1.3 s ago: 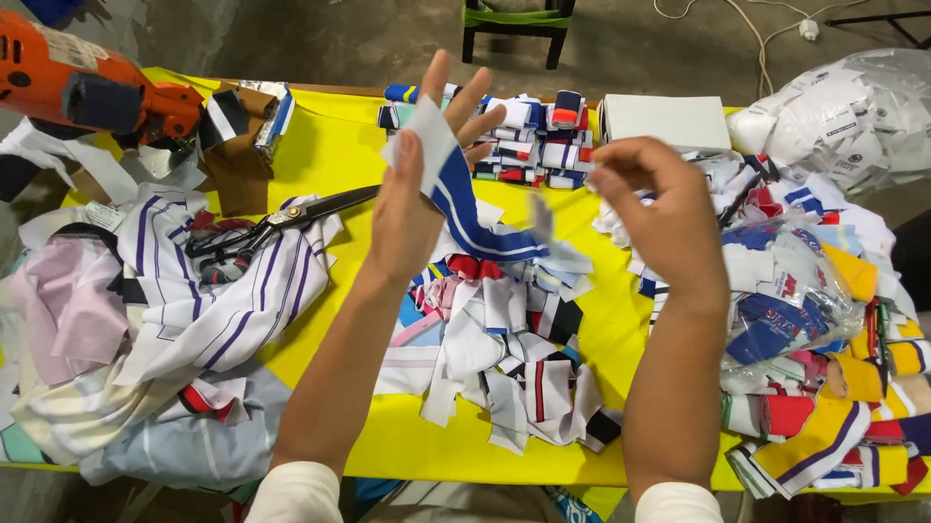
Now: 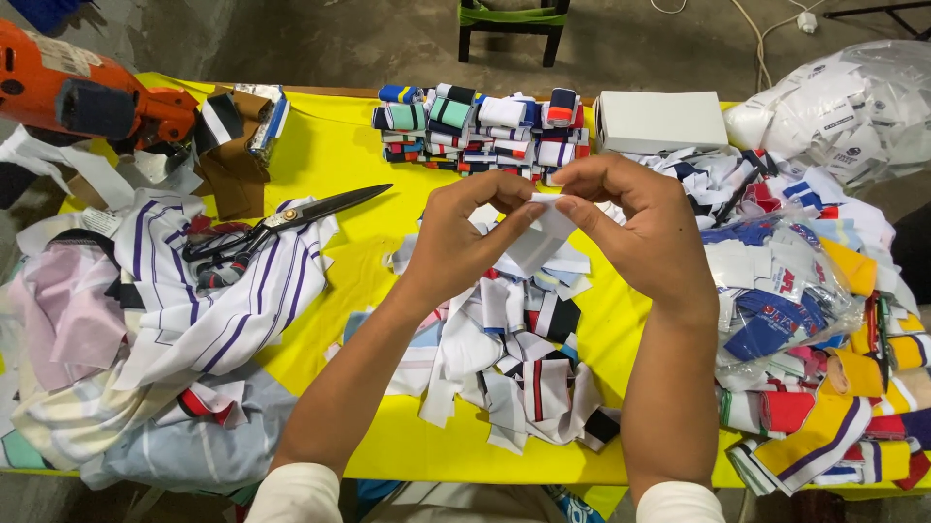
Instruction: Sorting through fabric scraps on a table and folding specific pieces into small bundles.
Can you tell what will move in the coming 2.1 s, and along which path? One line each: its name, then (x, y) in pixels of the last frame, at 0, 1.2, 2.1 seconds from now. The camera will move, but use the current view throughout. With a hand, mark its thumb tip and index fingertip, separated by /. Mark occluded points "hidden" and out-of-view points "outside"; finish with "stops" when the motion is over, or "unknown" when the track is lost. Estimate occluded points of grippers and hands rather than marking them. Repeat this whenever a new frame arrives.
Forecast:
blue and white fabric strip: (538, 225) (521, 220) (511, 180)
left hand: (536, 215)/(542, 193) (492, 195)/(511, 188) (506, 184)/(507, 160)
right hand: (562, 202)/(551, 182) (558, 200)/(544, 192) (520, 193)/(512, 174)

